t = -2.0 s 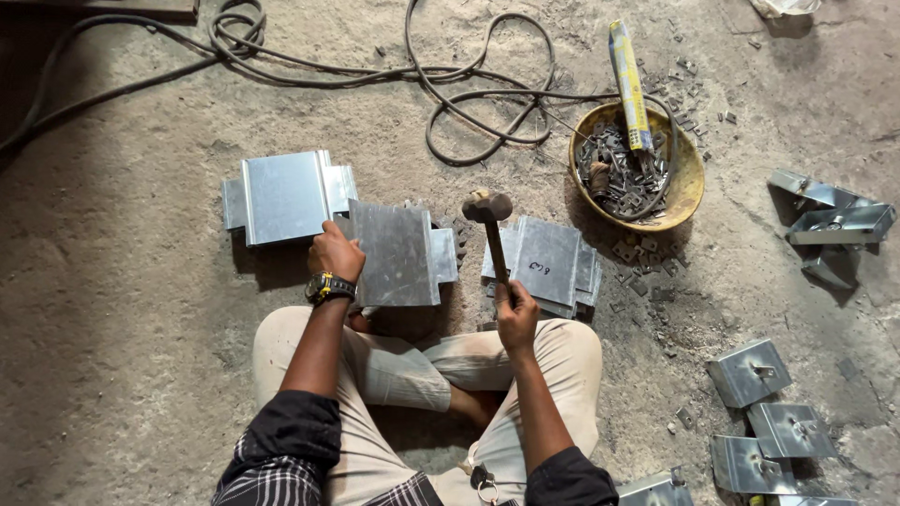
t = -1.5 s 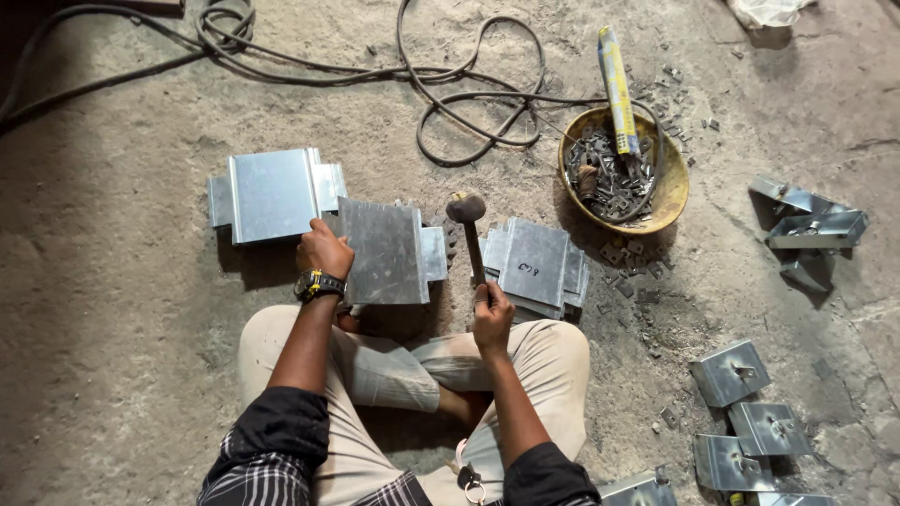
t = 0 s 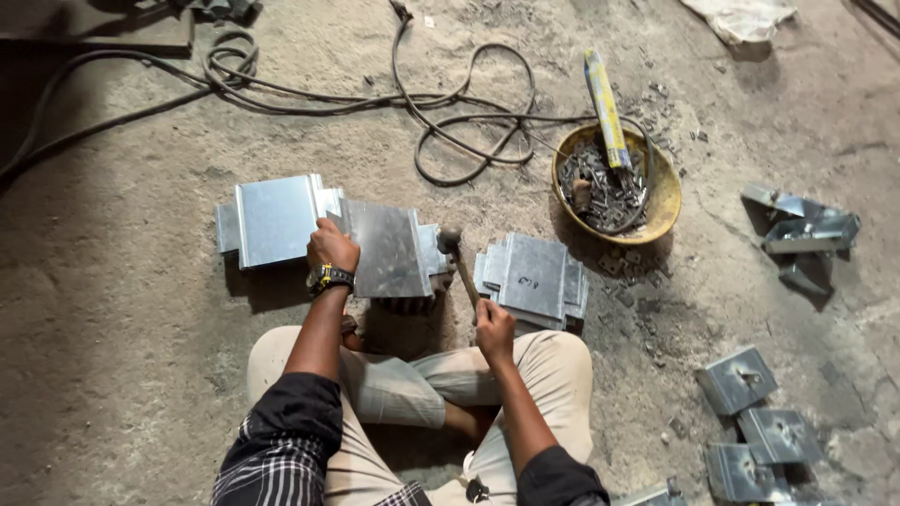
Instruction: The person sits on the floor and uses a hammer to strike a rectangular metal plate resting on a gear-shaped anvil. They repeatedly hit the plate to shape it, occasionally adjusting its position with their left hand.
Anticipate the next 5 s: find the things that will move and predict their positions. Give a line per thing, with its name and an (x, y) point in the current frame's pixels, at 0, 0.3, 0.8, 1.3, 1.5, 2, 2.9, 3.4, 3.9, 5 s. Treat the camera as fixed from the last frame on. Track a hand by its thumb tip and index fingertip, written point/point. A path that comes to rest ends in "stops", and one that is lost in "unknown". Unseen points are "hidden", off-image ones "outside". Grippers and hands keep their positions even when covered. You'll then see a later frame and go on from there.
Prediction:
hammer with wooden handle: (461, 271) (459, 270) (460, 265) (473, 263) (465, 275) (476, 271) (478, 268) (468, 267) (503, 274) (484, 265)
rectangular metal plate with side tabs: (387, 252) (382, 244) (381, 239) (381, 239) (379, 238) (387, 251) (399, 271) (399, 273) (404, 287) (405, 267)
left hand: (346, 231)/(328, 227) (347, 232)/(327, 227) (345, 228)/(326, 221) (344, 225)/(325, 220) (345, 227)/(324, 221) (348, 234)/(324, 228) (362, 255)/(339, 244) (359, 262)/(337, 256) (369, 290)/(368, 290) (380, 286)/(347, 256)
right hand: (481, 296)/(477, 300) (478, 295)/(476, 296) (480, 293)/(476, 300) (488, 302)/(484, 299) (487, 305)/(481, 308) (495, 298)/(488, 310) (494, 297)/(489, 298) (490, 291)/(487, 291) (516, 301)/(511, 307) (487, 302)/(484, 301)

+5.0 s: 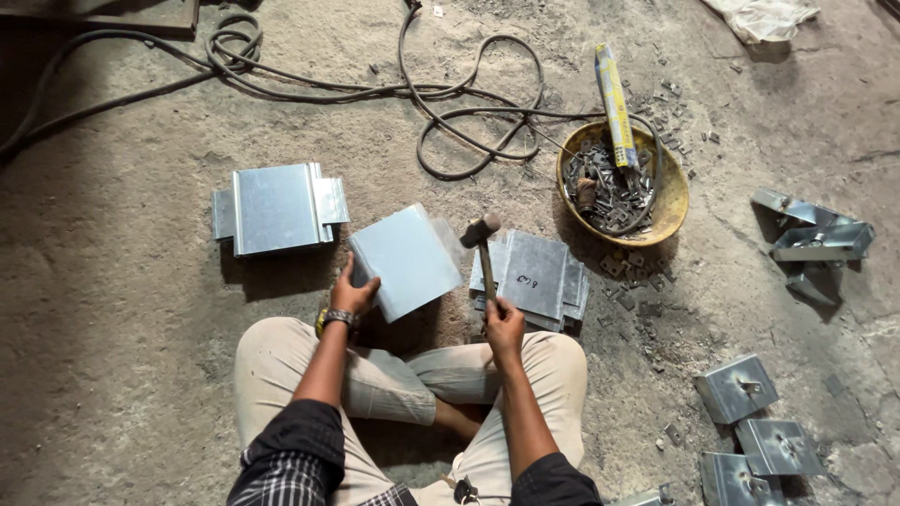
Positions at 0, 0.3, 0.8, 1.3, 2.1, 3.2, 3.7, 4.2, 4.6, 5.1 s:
hammer with wooden handle: (487, 263) (462, 275) (463, 276) (487, 247) (456, 262) (454, 260) (469, 257) (467, 261) (474, 265) (484, 281)
left hand: (381, 280)/(348, 249) (373, 280)/(355, 237) (412, 300)/(408, 234) (412, 314)/(412, 247) (412, 293)/(405, 231) (426, 291)/(406, 231) (419, 289)/(411, 228) (420, 287)/(410, 230) (421, 284)/(409, 228) (421, 277)/(409, 226)
right hand: (488, 301)/(485, 299) (469, 311)/(470, 306) (467, 308)/(461, 310) (481, 290)/(478, 280) (467, 294)/(466, 290) (454, 293)/(457, 283) (468, 289)/(467, 276) (469, 299)/(462, 282) (475, 301)/(470, 289) (481, 314)/(483, 297)

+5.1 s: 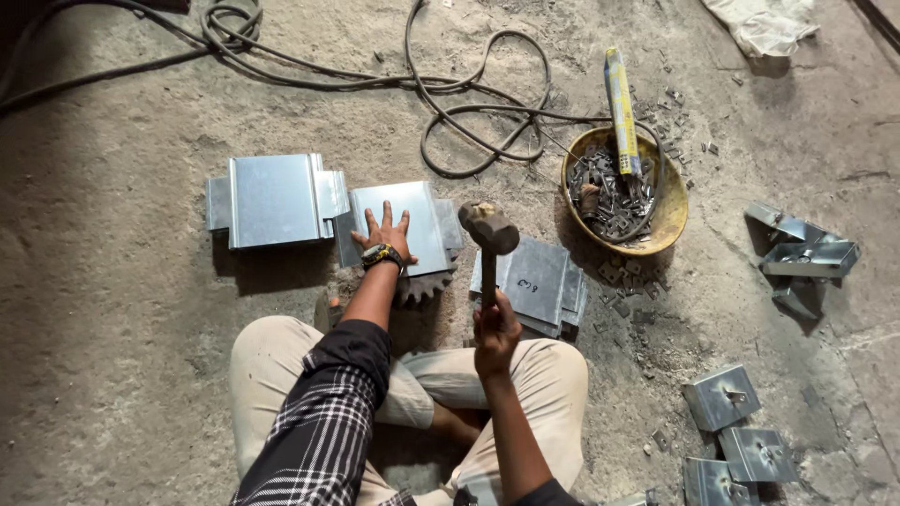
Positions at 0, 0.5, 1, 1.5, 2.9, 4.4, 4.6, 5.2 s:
hammer with wooden handle: (488, 270) (495, 270) (486, 286) (459, 284) (492, 231) (471, 253) (469, 248) (486, 249)
rectangular metal plate with side tabs: (399, 231) (396, 224) (398, 223) (394, 221) (393, 264) (394, 258) (395, 258) (398, 246)
left hand: (418, 260)/(406, 206) (416, 259)/(405, 205) (416, 255)/(404, 204) (415, 256)/(407, 204) (409, 308)/(408, 246) (415, 298)/(410, 236) (415, 298)/(409, 235) (415, 287)/(405, 217)
right hand: (484, 304)/(486, 286) (484, 303)/(483, 294) (478, 307)/(471, 307) (471, 312)/(468, 321) (489, 275)/(479, 268) (479, 278)/(471, 284) (481, 284)/(473, 286) (495, 292)/(486, 287)

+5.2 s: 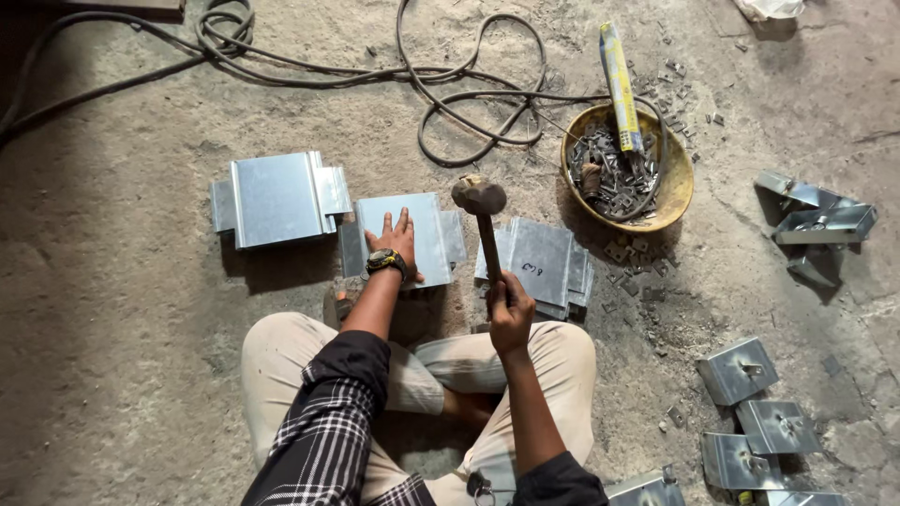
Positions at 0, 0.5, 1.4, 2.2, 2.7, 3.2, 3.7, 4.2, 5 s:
hammer with wooden handle: (488, 239) (477, 245) (487, 248) (472, 266) (463, 244) (467, 246) (470, 248) (480, 251) (469, 262)
rectangular metal plate with side tabs: (404, 242) (401, 223) (399, 215) (394, 228) (387, 253) (389, 248) (387, 245) (386, 244) (384, 237)
left hand: (421, 281)/(409, 213) (421, 267)/(406, 200) (421, 256)/(402, 192) (413, 267)/(396, 204) (403, 297)/(394, 229) (406, 293)/(396, 226) (407, 288)/(393, 221) (408, 283)/(389, 218) (413, 278)/(386, 216)
right hand: (499, 281)/(490, 277) (492, 291)/(485, 283) (496, 295)/(489, 293) (488, 298)/(484, 310) (471, 272)/(468, 280) (477, 274)/(475, 280) (482, 277)/(480, 281) (490, 286)/(486, 296) (480, 292)/(481, 299)

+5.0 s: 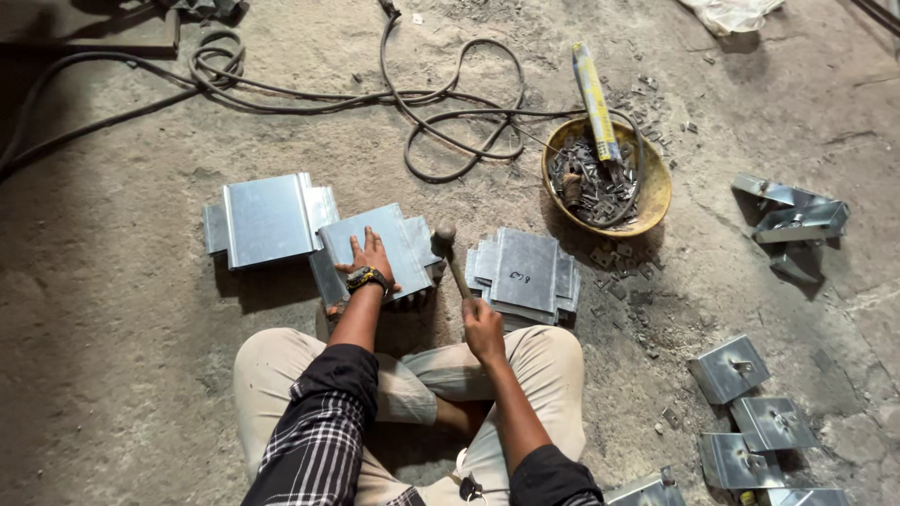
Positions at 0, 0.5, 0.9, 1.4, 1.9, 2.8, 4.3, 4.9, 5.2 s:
hammer with wooden handle: (456, 273) (461, 276) (452, 288) (456, 283) (450, 277) (455, 265) (523, 261) (496, 263) (487, 258)
rectangular metal plate with side tabs: (375, 254) (378, 260) (390, 260) (390, 256) (389, 246) (398, 286) (348, 296) (333, 280) (388, 272)
left hand: (404, 293)/(378, 235) (405, 291)/(379, 233) (418, 294)/(397, 233) (417, 292)/(396, 233) (413, 285)/(393, 226) (414, 329)/(407, 264) (453, 328)/(440, 314) (349, 313)/(332, 288) (409, 299)/(408, 274)
right hand: (467, 301)/(469, 309) (468, 303)/(471, 315) (464, 310)/(469, 316) (461, 306)/(461, 320) (462, 303)/(464, 315) (460, 286)/(461, 300) (518, 289)/(508, 305) (499, 291)/(498, 300) (491, 291)/(488, 306)

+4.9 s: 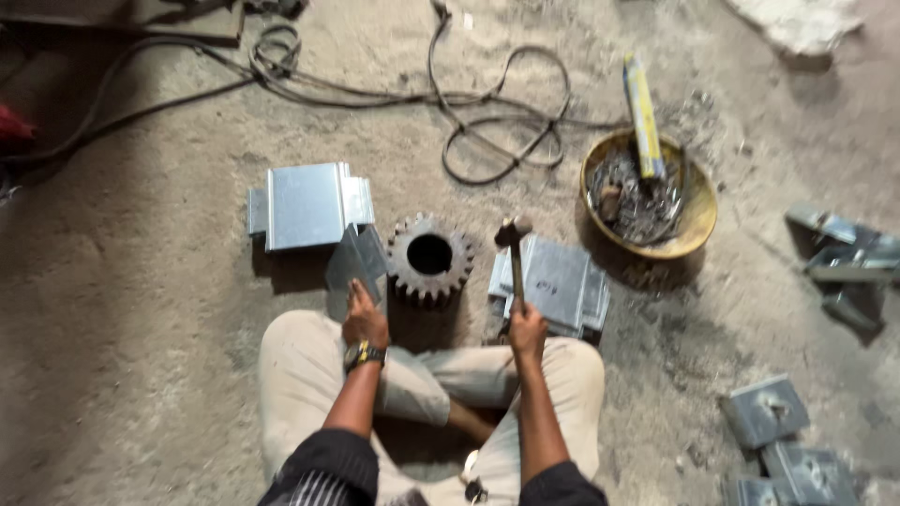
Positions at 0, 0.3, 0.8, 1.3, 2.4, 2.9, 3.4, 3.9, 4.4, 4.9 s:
hammer with wooden handle: (516, 268) (508, 262) (472, 278) (483, 262) (494, 267) (491, 265) (488, 273) (481, 269) (464, 272) (470, 257)
rectangular metal plate with side tabs: (356, 270) (410, 267) (409, 274) (421, 297) (404, 266) (404, 262) (402, 251) (400, 240) (402, 237) (411, 240)
left hand: (368, 304)/(354, 277) (427, 296)/(429, 271) (377, 278)/(340, 269) (387, 298)/(360, 294) (370, 270)/(345, 277) (372, 265)/(345, 270) (370, 254)/(342, 258) (369, 248)/(339, 253) (372, 245)/(341, 249) (377, 251)/(349, 249)
right hand: (517, 296)/(515, 306) (508, 295)/(505, 310) (480, 307)/(481, 321) (485, 296)/(479, 308) (477, 291)/(474, 297) (480, 293)/(474, 294) (474, 295)/(471, 303) (470, 289)/(468, 297) (464, 312)/(459, 311) (468, 294)/(466, 301)

